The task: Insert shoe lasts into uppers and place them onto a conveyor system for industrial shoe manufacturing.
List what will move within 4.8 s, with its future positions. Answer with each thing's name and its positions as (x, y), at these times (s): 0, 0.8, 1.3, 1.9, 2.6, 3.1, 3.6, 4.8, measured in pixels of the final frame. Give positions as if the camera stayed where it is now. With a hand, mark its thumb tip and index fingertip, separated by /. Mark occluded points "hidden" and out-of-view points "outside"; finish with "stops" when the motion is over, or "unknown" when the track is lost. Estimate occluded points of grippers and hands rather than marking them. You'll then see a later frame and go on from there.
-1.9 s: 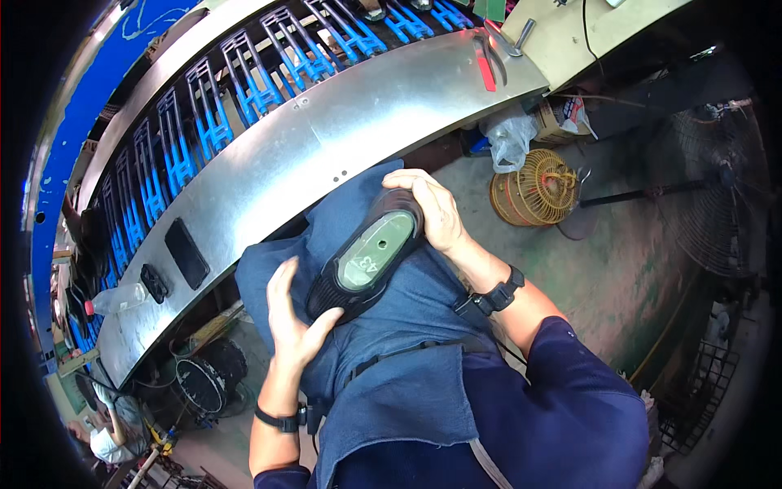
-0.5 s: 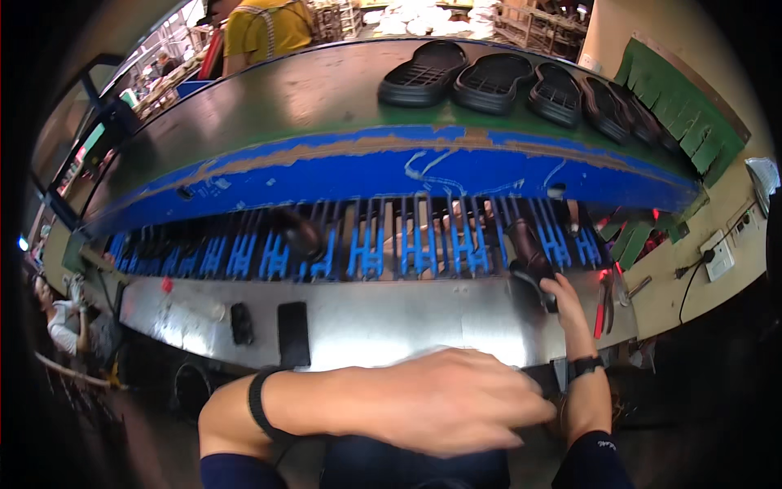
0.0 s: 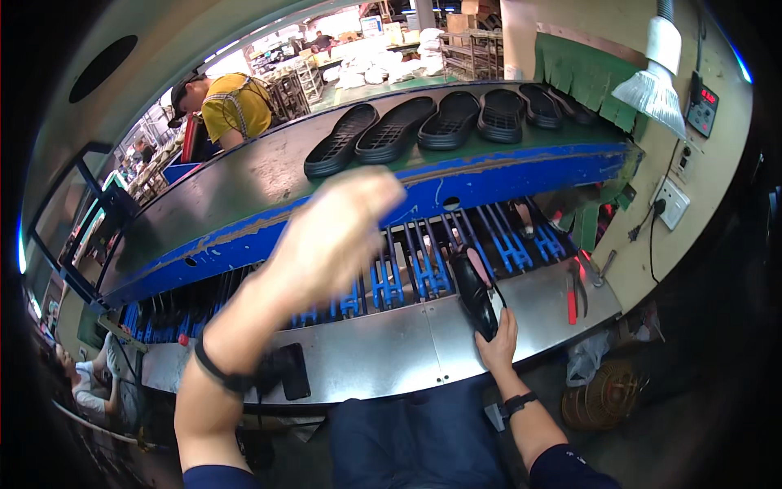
black shoe upper on green last: (477, 291) (480, 331) (452, 456) (455, 444) outside outside outside (465, 472)
black rubber sole: (341, 139) (354, 446) (367, 449) (354, 472) outside (394, 488) outside (440, 443)
left hand: (372, 239)/(394, 191) outside (322, 414)/(331, 402) (277, 440)/(331, 430) outside/(406, 471) outside/(410, 472) outside/(397, 476) (439, 479)/(426, 430)
right hand: (480, 333)/(505, 309) (506, 310)/(517, 281) (473, 437)/(442, 412) (479, 454)/(445, 445) outside/(417, 480) outside/(419, 479) outside/(423, 482) (482, 439)/(431, 442)

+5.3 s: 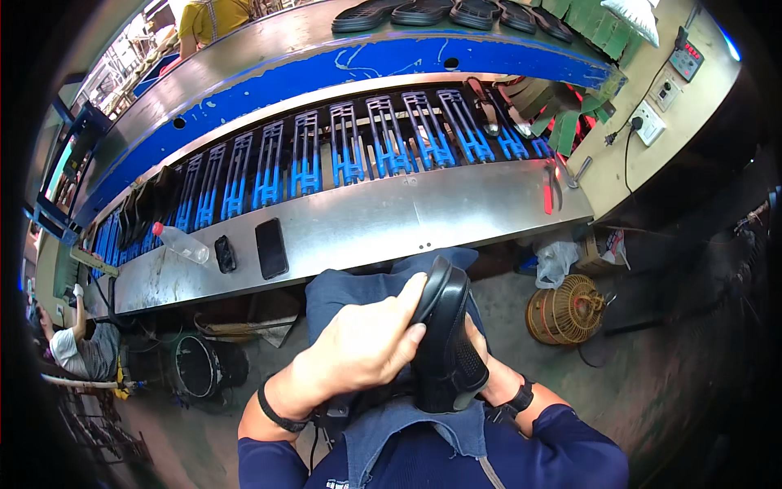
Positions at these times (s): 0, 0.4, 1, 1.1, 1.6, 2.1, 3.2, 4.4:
black shoe upper on green last: (450, 342) (446, 321) (343, 355) (347, 353) (361, 361) (353, 351) (401, 295) (403, 269)
black rubber sole: (428, 306) (422, 294) (358, 308) (363, 310) (380, 326) (368, 315) (419, 346) (399, 270)
left hand: (420, 333)/(421, 272) (442, 357)/(397, 272) (309, 330)/(344, 293) (312, 331)/(347, 293) (328, 344)/(369, 308) (318, 295)/(355, 287) (414, 399)/(419, 392) (391, 293)/(386, 269)
right hand: (470, 307)/(417, 312) (467, 290)/(416, 288) (366, 332)/(348, 261) (363, 332)/(339, 261) (387, 327)/(356, 277) (419, 384)/(405, 344) (448, 388)/(447, 375) (408, 268)/(394, 254)

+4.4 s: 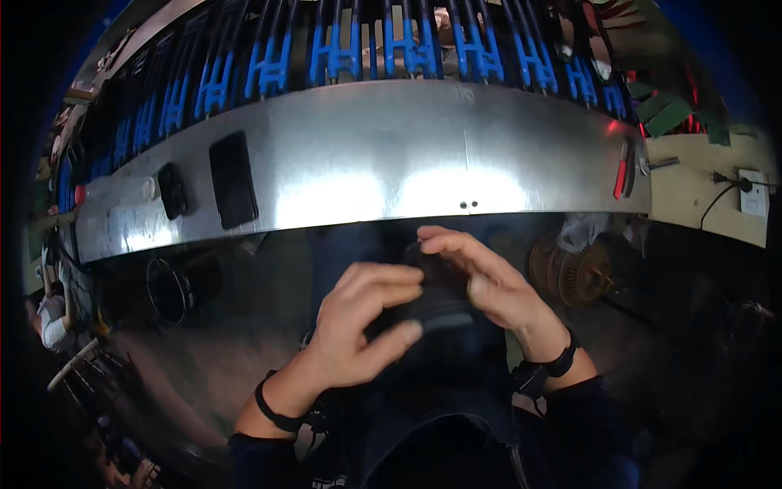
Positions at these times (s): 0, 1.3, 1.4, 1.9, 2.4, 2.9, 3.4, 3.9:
black shoe upper on green last: (440, 293) (386, 363) (380, 358) (480, 369) (521, 323) (226, 102) (183, 56) (183, 56)
black rubber sole: (440, 318) (383, 313) (377, 306) (490, 343) (517, 348) (227, 115) (187, 73) (187, 73)
black shoe upper on green last: (658, 78) (658, 78) (658, 78) (658, 78) (658, 78) (579, 79) (528, 86) (498, 113)
left hand: (417, 334)/(414, 294) (379, 359)/(335, 289) (366, 354)/(335, 288) (390, 374)/(406, 332) (447, 330)/(462, 265) (228, 45)/(223, 50) (372, 43)/outside unknown
right hand: (451, 303)/(427, 253) (388, 360)/(420, 277) (389, 357)/(417, 277) (535, 327)/(510, 318) (574, 266)/(536, 248) (535, 42)/(556, 30) (533, 138)/(553, 109) (496, 175)/(523, 153)

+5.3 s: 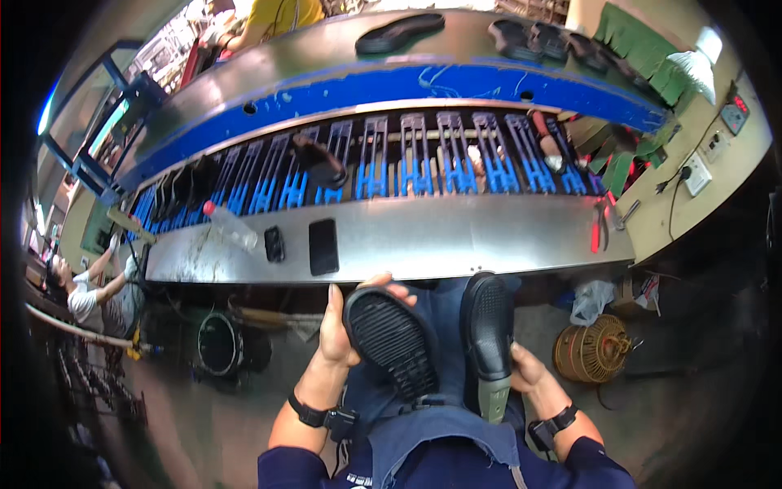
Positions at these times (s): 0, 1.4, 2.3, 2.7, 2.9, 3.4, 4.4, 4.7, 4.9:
black shoe upper on green last: (487, 342) (475, 378) (493, 377) (522, 348) (517, 356) (504, 336) (417, 386) (425, 369) (435, 343)
black rubber sole: (391, 344) (452, 349) (479, 347) (498, 325) (502, 319) (480, 310) (419, 337) (447, 335) (473, 320)
left hand: (324, 283)/(388, 277) (420, 347)/(463, 324) (468, 396)/(480, 340) (501, 374)/(491, 308) (496, 360)/(504, 298) (496, 379)/(465, 288) (368, 362)/(404, 318) (379, 314)/(421, 307) (411, 281)/(445, 289)
right hand: (514, 344)/(482, 340) (500, 370)/(450, 358) (511, 368)/(457, 361) (539, 329)/(483, 323) (533, 323)/(486, 317) (526, 313)/(478, 307) (418, 359)/(407, 306) (465, 396)/(469, 356) (467, 383)/(452, 362)

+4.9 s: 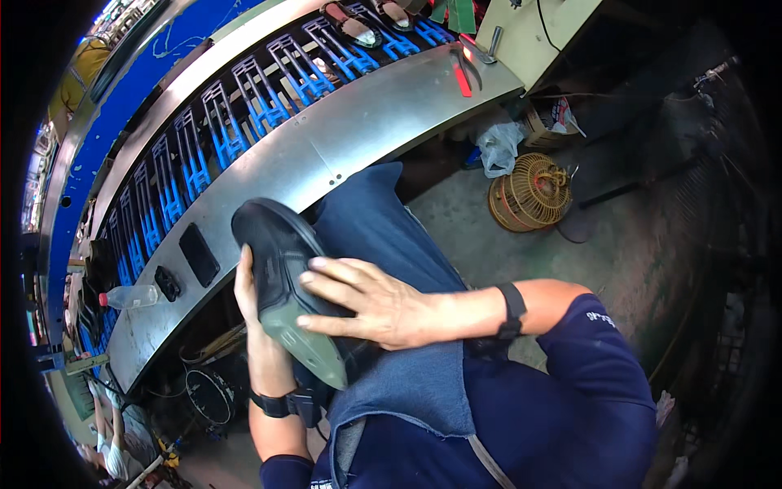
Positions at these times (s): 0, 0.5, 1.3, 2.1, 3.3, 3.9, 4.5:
black shoe upper on green last: (297, 300) (317, 276) (300, 232) (300, 222) (300, 284) (375, 245) (184, 210)
black rubber sole: (312, 257) (320, 265) (331, 271) (301, 232) (273, 238) (371, 224) (190, 219)
left hand: (244, 251)/(282, 236) (244, 237)/(266, 219) (348, 321)/(339, 300) (295, 249)/(285, 230) (259, 271)/(262, 252) (371, 294)/(347, 236) (163, 184)/(165, 191)
right hand: (357, 323)/(303, 321) (282, 193)/(287, 207) (364, 298)/(352, 278) (297, 204)/(293, 198) (300, 267)/(297, 219) (400, 190)/(383, 202) (354, 61)/(368, 36)

